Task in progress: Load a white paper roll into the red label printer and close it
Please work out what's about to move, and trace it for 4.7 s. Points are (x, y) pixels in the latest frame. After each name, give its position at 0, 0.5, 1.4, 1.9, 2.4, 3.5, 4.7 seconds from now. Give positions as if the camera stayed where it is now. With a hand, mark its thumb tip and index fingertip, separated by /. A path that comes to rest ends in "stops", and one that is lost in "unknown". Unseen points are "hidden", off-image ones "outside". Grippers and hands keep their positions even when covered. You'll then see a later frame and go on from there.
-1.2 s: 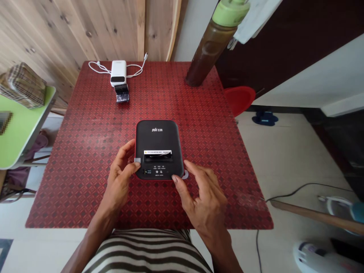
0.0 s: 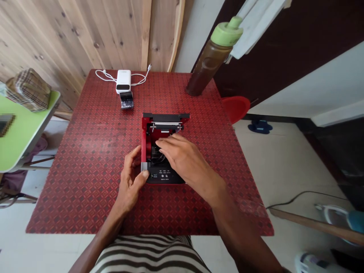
black roll with white ends: (158, 155) (157, 152) (189, 137) (184, 144) stops
black roll with white ends: (189, 180) (189, 180) (189, 180) (189, 180) (188, 179) (156, 148) (156, 152)
right hand: (162, 149)/(154, 152) (157, 146)/(152, 149) (184, 136)/(192, 136) (181, 152)/(180, 139) (181, 183)/(185, 177) (161, 152)/(154, 150) (163, 147)/(158, 154)

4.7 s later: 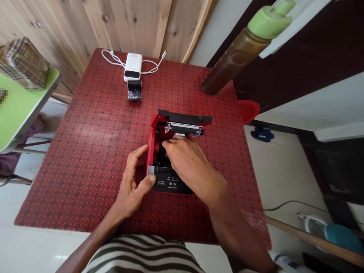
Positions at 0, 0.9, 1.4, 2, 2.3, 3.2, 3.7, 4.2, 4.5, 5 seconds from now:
black roll with white ends: (164, 154) (167, 155) (172, 159) hidden hidden hidden hidden (172, 153) stops
left hand: (154, 173)/(149, 146) (154, 172)/(148, 146) (146, 132)/(148, 118) (157, 155)/(149, 136) (158, 156)/(153, 136) (151, 164)/(149, 144) (153, 163)/(151, 144) (151, 163)/(150, 143) (150, 164)/(150, 144) (141, 161)/(147, 147)
right hand: (170, 148)/(164, 155) (174, 158)/(161, 157) (180, 173)/(168, 171) (179, 181)/(170, 177) (182, 175)/(184, 161) (180, 192)/(201, 171) (182, 190)/(190, 170) (181, 189)/(188, 170) (190, 190)/(194, 169) (193, 146)/(184, 143)

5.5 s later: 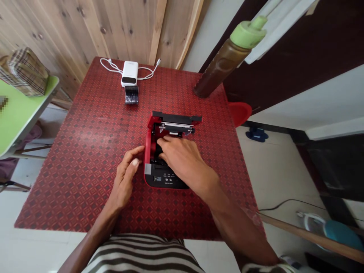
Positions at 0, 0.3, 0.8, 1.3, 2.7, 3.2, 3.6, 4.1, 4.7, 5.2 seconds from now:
black roll with white ends: (191, 146) (191, 146) (191, 146) (191, 146) (178, 157) (165, 151) (163, 151) (162, 152) (168, 154) (172, 160)
black roll with white ends: (161, 151) (162, 148) (213, 163) (191, 172) (196, 171) stops
left hand: (136, 158)/(144, 148) (138, 159)/(144, 148) (139, 159)/(143, 147) (138, 160)/(144, 148) (143, 160)/(145, 149) (143, 160)/(146, 150) (144, 160)/(146, 150) (144, 160)/(146, 150) (136, 147)/(141, 138) (158, 131)/(152, 132)
right hand: (163, 149)/(158, 148) (162, 149)/(159, 148) (204, 166)/(208, 159) (190, 181)/(186, 163) (183, 166)/(177, 159) (168, 153)/(163, 153) (168, 151)/(162, 154) (168, 149)/(162, 153) (173, 166)/(165, 169) (176, 175)/(169, 172)

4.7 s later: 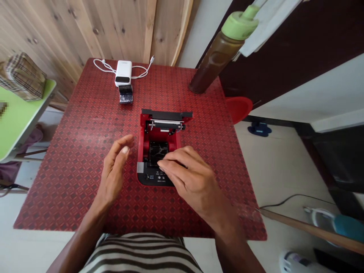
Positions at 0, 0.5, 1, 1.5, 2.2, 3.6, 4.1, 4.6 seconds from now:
black roll with white ends: (159, 152) (162, 158) hidden hidden hidden (156, 152) (156, 146) (217, 130)
left hand: (127, 146)/(133, 137) (147, 129)/(142, 130) (146, 155)/(141, 136) (147, 155)/(142, 135) (142, 164)/(140, 143) stops
right hand: (165, 163)/(156, 167) (167, 172)/(160, 170) (169, 171)/(167, 159) (169, 173)/(170, 157) (178, 182)/(191, 164) (156, 146)/(153, 149) (158, 147)/(155, 146) (209, 130)/(214, 129)

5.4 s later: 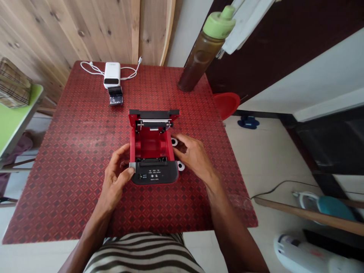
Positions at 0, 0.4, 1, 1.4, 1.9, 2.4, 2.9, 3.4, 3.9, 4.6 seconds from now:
black roll with white ends: (180, 166) (180, 166) (180, 164) (209, 170) (149, 152) (149, 151) (147, 147) (148, 147) (150, 147) hidden
left hand: (132, 166)/(130, 145) (132, 166)/(130, 145) (132, 165)/(130, 145) (133, 165)/(130, 146) (135, 166)/(133, 147) (134, 166)/(132, 147) (135, 165)/(133, 147) (136, 166)/(133, 147) (116, 120)/(123, 109) (139, 153)/(133, 135)
right hand: (171, 146)/(167, 140) (173, 150)/(169, 136) (179, 171)/(180, 161) (195, 174)/(196, 165) (156, 155)/(151, 156) (153, 147)/(152, 151) (158, 154)/(149, 156) (153, 158)/(144, 159) (160, 154)/(153, 158) (164, 170)/(150, 168)

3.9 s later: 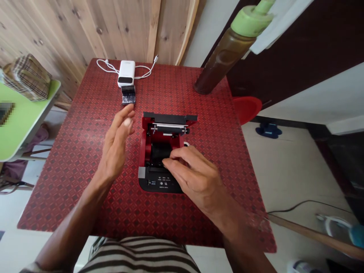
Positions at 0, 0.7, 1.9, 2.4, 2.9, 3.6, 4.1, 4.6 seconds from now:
black roll with white ends: (161, 152) hidden hidden hidden (162, 142) (159, 151) (159, 147) (218, 161)
left hand: (129, 121)/(136, 110) (149, 157)/(143, 137) (143, 167)/(142, 147) (145, 164)/(144, 146) (143, 167)/(142, 147) stops
right hand: (171, 161)/(163, 164) (174, 178)/(159, 175) (173, 191)/(187, 169) (171, 189)/(183, 169) (193, 177)/(189, 160) (161, 155)/(157, 151) (160, 149)/(158, 148) (206, 159)/(214, 162)

